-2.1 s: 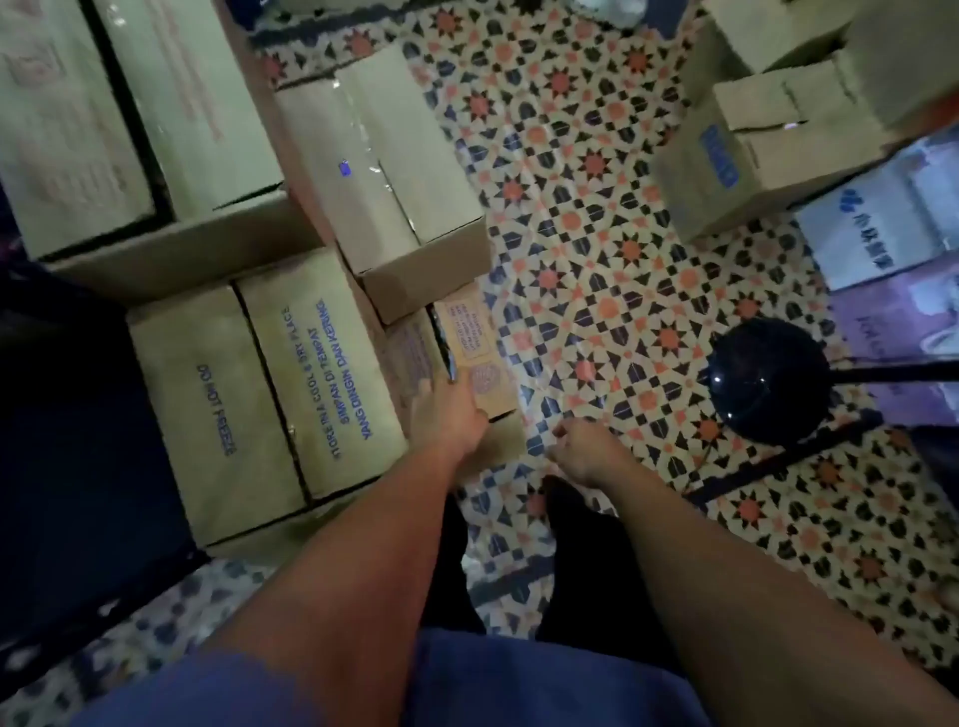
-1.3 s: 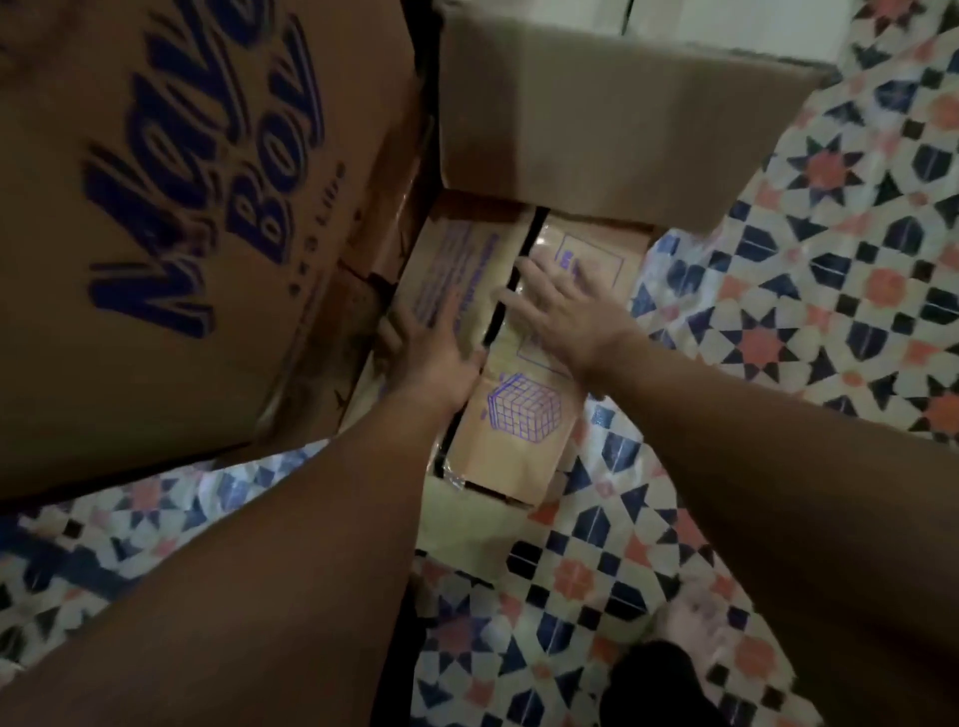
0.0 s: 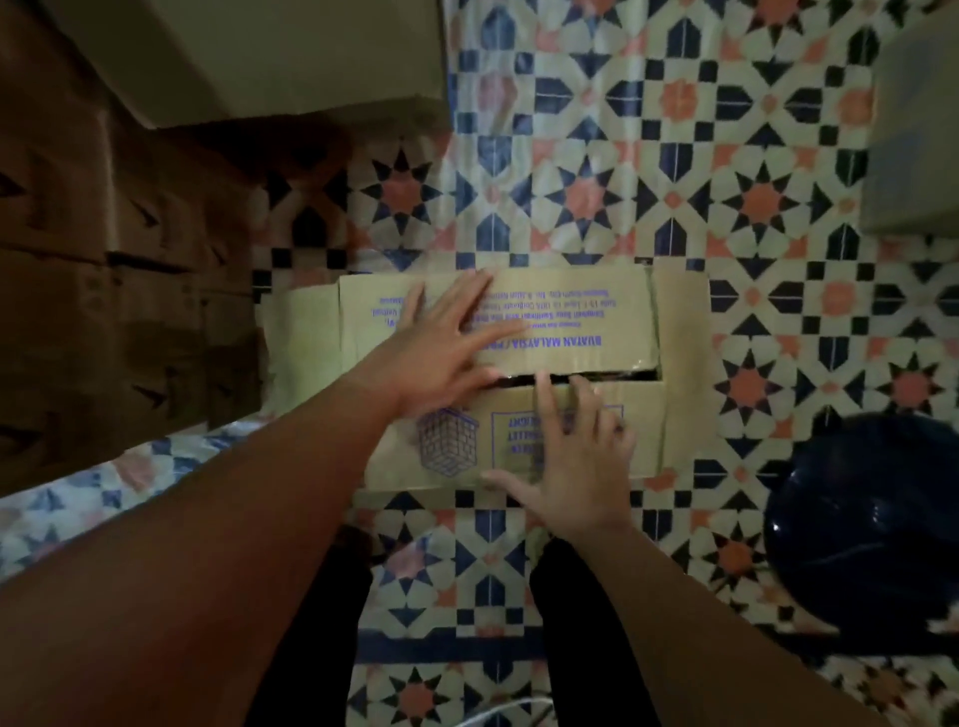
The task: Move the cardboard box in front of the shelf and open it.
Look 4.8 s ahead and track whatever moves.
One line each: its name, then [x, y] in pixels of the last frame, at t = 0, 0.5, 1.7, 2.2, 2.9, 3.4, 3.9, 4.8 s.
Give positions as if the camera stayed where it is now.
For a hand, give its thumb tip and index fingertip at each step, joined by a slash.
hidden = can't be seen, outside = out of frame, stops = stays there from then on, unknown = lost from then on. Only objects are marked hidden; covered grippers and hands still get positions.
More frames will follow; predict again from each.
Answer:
left hand: [497, 369]/[523, 315] [379, 374]/[348, 330] unknown
right hand: [484, 465]/[549, 369] [638, 367]/[641, 364] unknown

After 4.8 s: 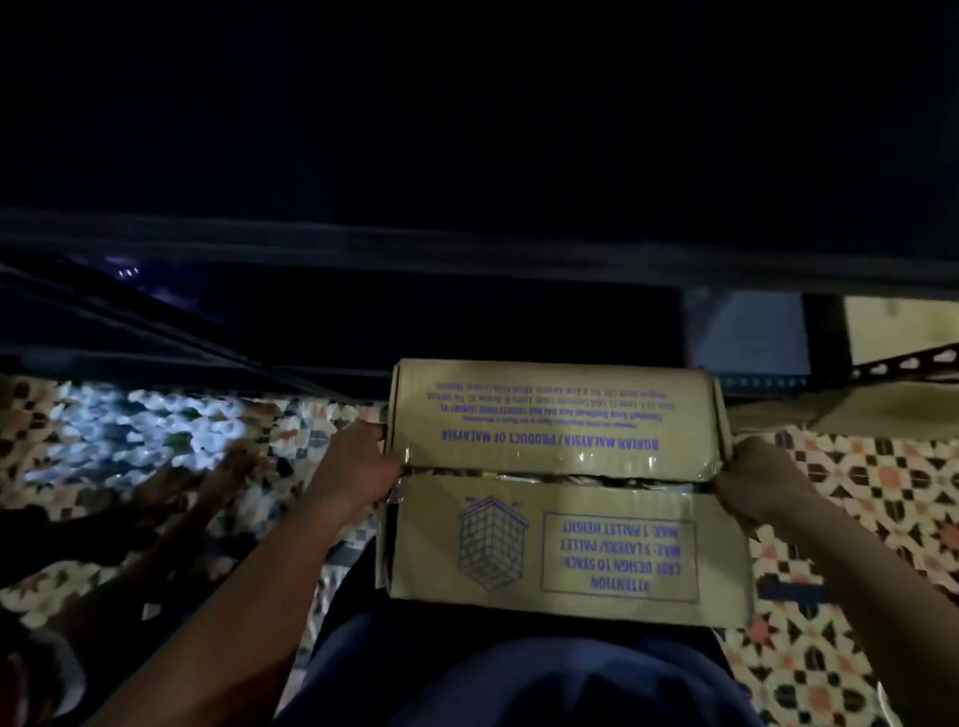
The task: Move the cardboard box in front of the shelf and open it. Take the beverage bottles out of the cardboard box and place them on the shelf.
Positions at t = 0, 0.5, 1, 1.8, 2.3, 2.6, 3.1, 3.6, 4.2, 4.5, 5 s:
cardboard box with blue print: [557, 486] [521, 472] [508, 460] [512, 468] [511, 457] [511, 458] [512, 468] stops
yellow-capped coffee bottle: hidden hidden hidden [506, 464] [506, 464] [506, 464] [506, 464] [500, 463] [517, 452] [519, 444] [546, 338]
yellow-capped coffee bottle: hidden hidden hidden [539, 479] [539, 479] [539, 479] [539, 479] [547, 465] [547, 448] [561, 448] [767, 342]
left hand: [413, 453]/[409, 458] [436, 456]/[429, 453] [441, 444]/[432, 433] [466, 406]/[460, 393] [464, 433]/[471, 390] [468, 433]/[471, 389] [499, 456]/[472, 431] [521, 463]/[499, 449] [526, 428]/[522, 414] [524, 416]/[524, 430] [578, 234]/[569, 249]
right hand: [721, 483]/[722, 496] [614, 470]/[617, 472] [581, 460]/[588, 459] [543, 520]/[548, 453] [525, 516]/[518, 467] [531, 521]/[513, 474] [545, 453]/[572, 443] [532, 455]/[568, 449] [534, 453]/[547, 431] [539, 449]/[557, 433] [584, 322]/[657, 265]

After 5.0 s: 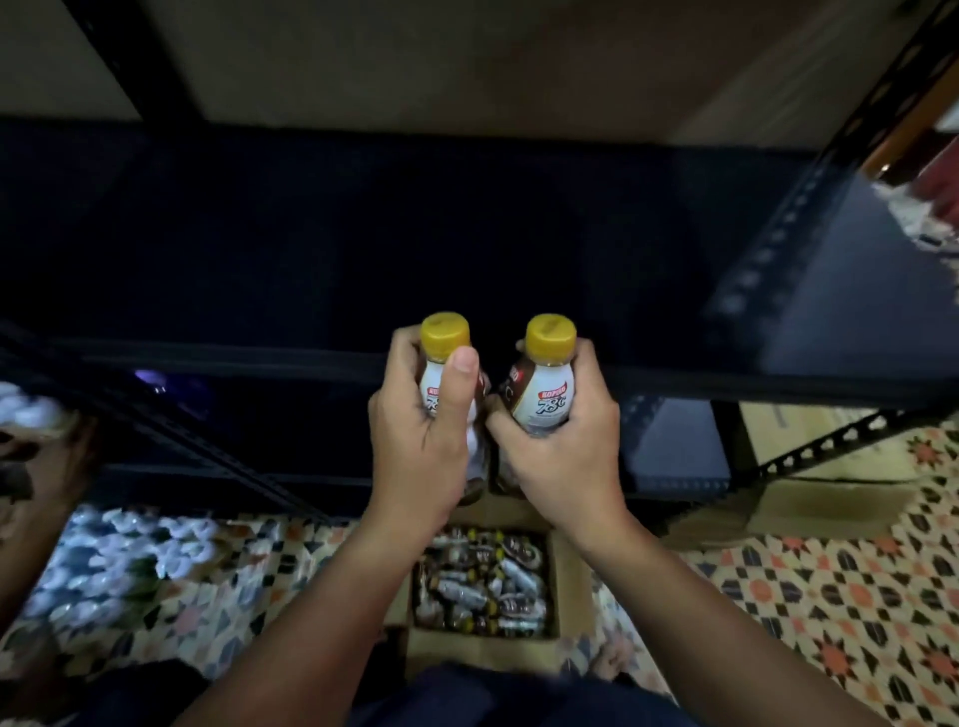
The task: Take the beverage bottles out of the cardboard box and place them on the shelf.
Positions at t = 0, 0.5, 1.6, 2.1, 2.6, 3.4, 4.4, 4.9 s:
yellow-capped coffee bottle: [450, 405] [446, 217] [462, 169] [471, 169] [470, 169] [470, 166] [463, 171] [214, 162]
yellow-capped coffee bottle: [536, 399] [550, 218] [562, 167] [562, 167] [566, 170] [566, 166] [552, 169] [299, 165]
left hand: [462, 355]/[464, 363] [469, 175]/[463, 179] [486, 240]/[458, 172] [477, 251]/[456, 163] [501, 248]/[458, 165] [503, 243]/[458, 163] [492, 235]/[451, 167] [280, 228]/[221, 147]
right hand: [490, 408]/[525, 373] [504, 243]/[546, 218] [529, 247]/[554, 191] [531, 258]/[563, 184] [536, 258]/[562, 196] [522, 254]/[570, 175] [519, 253]/[561, 181] [312, 257]/[346, 175]

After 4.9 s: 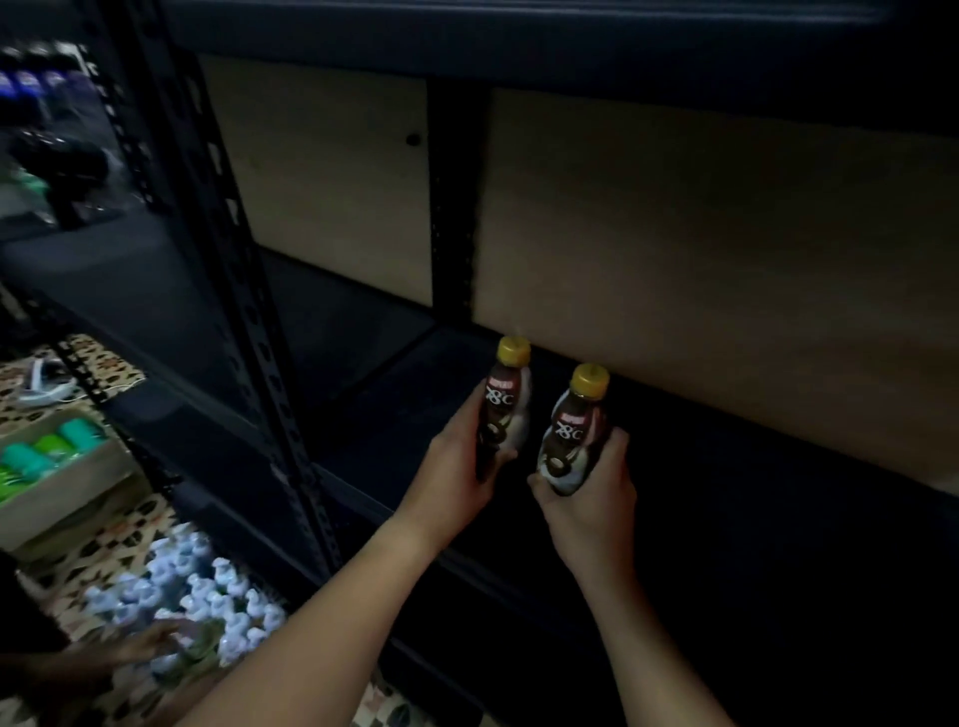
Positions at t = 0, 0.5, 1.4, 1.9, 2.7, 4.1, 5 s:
yellow-capped coffee bottle: [503, 402] [428, 338] [425, 329] [424, 329] [428, 336] stops
yellow-capped coffee bottle: [571, 432] [472, 355] [468, 346] [466, 345] [473, 352] stops
left hand: [517, 451]/[504, 381] [430, 387]/[415, 325] [437, 369]/[397, 314] [438, 377]/[397, 310] [450, 591]/[444, 591] outside outside
right hand: [531, 481]/[587, 427] [447, 403]/[495, 359] [452, 397]/[493, 347] [452, 395]/[495, 344] [473, 637]/[478, 641] outside outside

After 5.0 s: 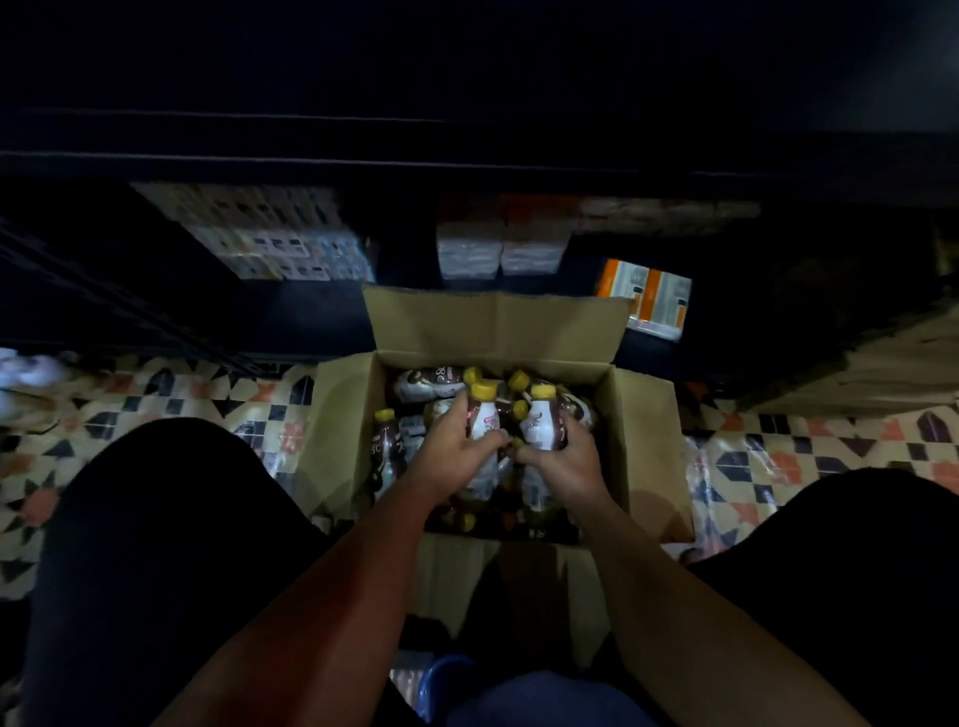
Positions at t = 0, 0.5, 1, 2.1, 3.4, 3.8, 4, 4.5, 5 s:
yellow-capped coffee bottle: [479, 441] [430, 310] hidden hidden hidden hidden hidden hidden hidden
yellow-capped coffee bottle: [541, 441] [567, 309] hidden hidden hidden hidden hidden hidden hidden
left hand: [507, 433]/[497, 396] [488, 331]/[464, 264] unknown
right hand: [508, 453]/[527, 417] [506, 357]/[518, 280] unknown

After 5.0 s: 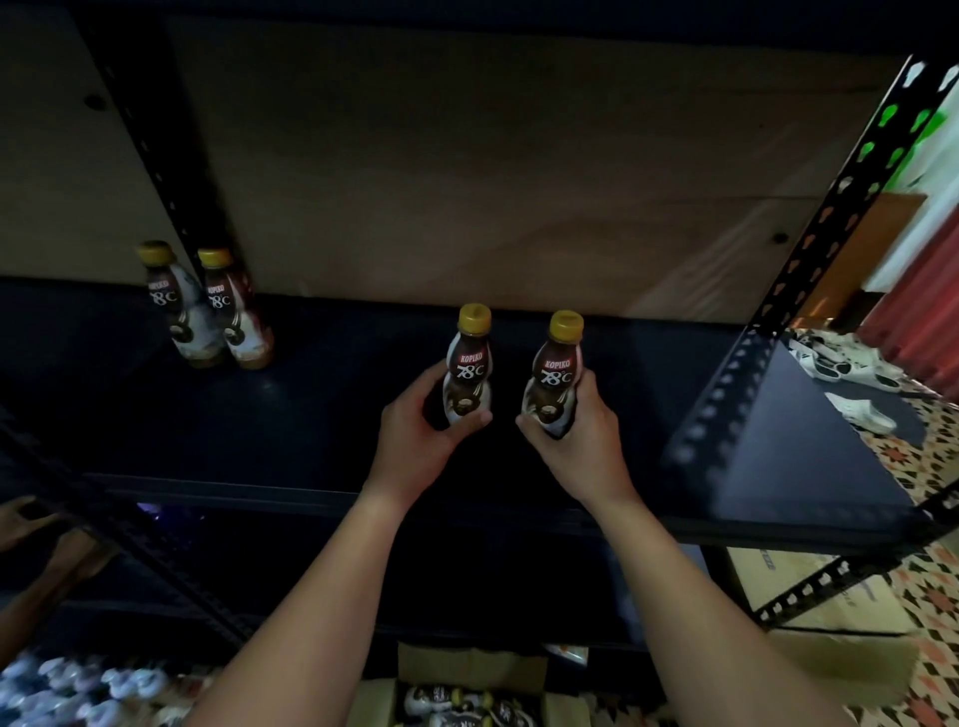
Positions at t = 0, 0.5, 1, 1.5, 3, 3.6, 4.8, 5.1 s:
yellow-capped coffee bottle: [468, 369] [464, 367] [386, 341] [292, 309] [289, 309] [287, 309] hidden hidden
yellow-capped coffee bottle: [554, 376] [553, 377] [493, 358] [373, 317] [341, 314] [344, 313] hidden hidden
left hand: [488, 416]/[468, 365] [485, 416]/[453, 356] [402, 389]/[374, 337] [314, 355]/[275, 309] [306, 351]/[273, 319] [305, 349]/[275, 322] outside outside
right hand: [522, 423]/[549, 383] [521, 419]/[548, 381] [460, 406]/[496, 364] [349, 361]/[380, 322] [332, 367]/[362, 297] [336, 368]/[368, 296] outside outside

